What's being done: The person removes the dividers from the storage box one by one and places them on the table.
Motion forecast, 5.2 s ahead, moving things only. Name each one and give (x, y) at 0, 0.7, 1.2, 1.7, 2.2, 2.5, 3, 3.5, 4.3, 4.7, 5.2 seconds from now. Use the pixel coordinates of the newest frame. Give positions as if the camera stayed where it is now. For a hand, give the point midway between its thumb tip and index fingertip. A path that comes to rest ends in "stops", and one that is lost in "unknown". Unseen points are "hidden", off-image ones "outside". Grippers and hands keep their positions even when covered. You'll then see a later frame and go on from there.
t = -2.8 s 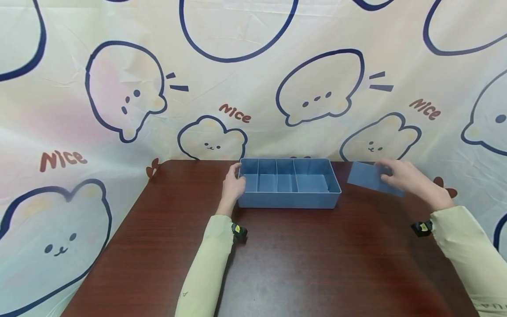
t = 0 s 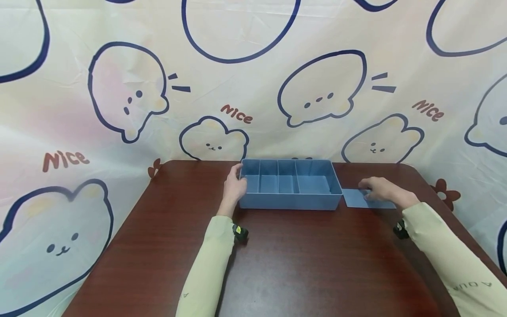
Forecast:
right hand: (356, 192) (358, 179) (352, 166) (344, 165) (333, 160) (329, 157) (319, 156) (312, 157) (304, 159) (301, 161) (298, 164)

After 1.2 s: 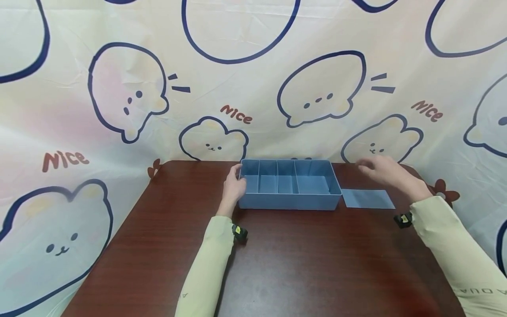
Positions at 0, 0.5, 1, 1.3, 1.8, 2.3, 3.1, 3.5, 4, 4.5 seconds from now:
right hand: (351, 167) (343, 165) (333, 161) (328, 157) (318, 157) (311, 157) (303, 159) (300, 162) (298, 165) (295, 167)

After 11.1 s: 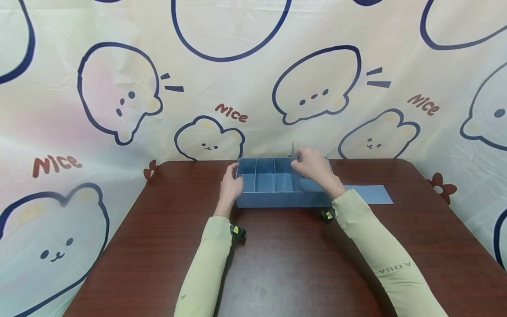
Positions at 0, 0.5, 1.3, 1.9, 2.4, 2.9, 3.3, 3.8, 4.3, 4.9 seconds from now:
blue plastic divider: (295, 164) (294, 163) (298, 160) (301, 159) (305, 161) (312, 165) (320, 169) (328, 171) (335, 173) (342, 175)
right hand: (290, 161) (291, 159) (299, 153) (305, 154) (310, 157) (318, 161) (325, 164) (335, 167) (343, 169) (349, 171)

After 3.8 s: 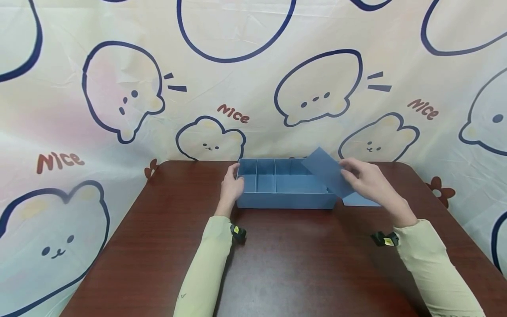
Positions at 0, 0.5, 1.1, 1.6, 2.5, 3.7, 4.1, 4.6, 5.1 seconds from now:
blue plastic divider: (329, 173) (336, 175) (342, 177) (351, 179) (363, 187) (371, 198) (371, 202) (375, 206) (379, 209)
right hand: (336, 168) (344, 171) (350, 173) (357, 173) (363, 177) (366, 188) (367, 192) (368, 195) (370, 199)

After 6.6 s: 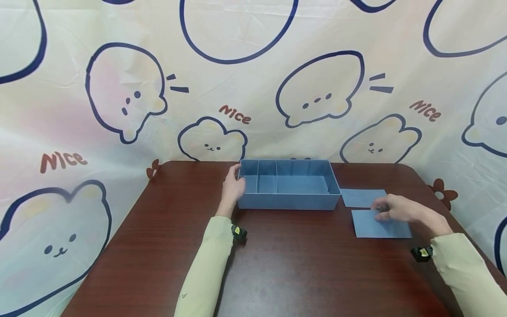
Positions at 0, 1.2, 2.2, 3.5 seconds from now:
right hand: (367, 216) (367, 223) (366, 221) (354, 196)

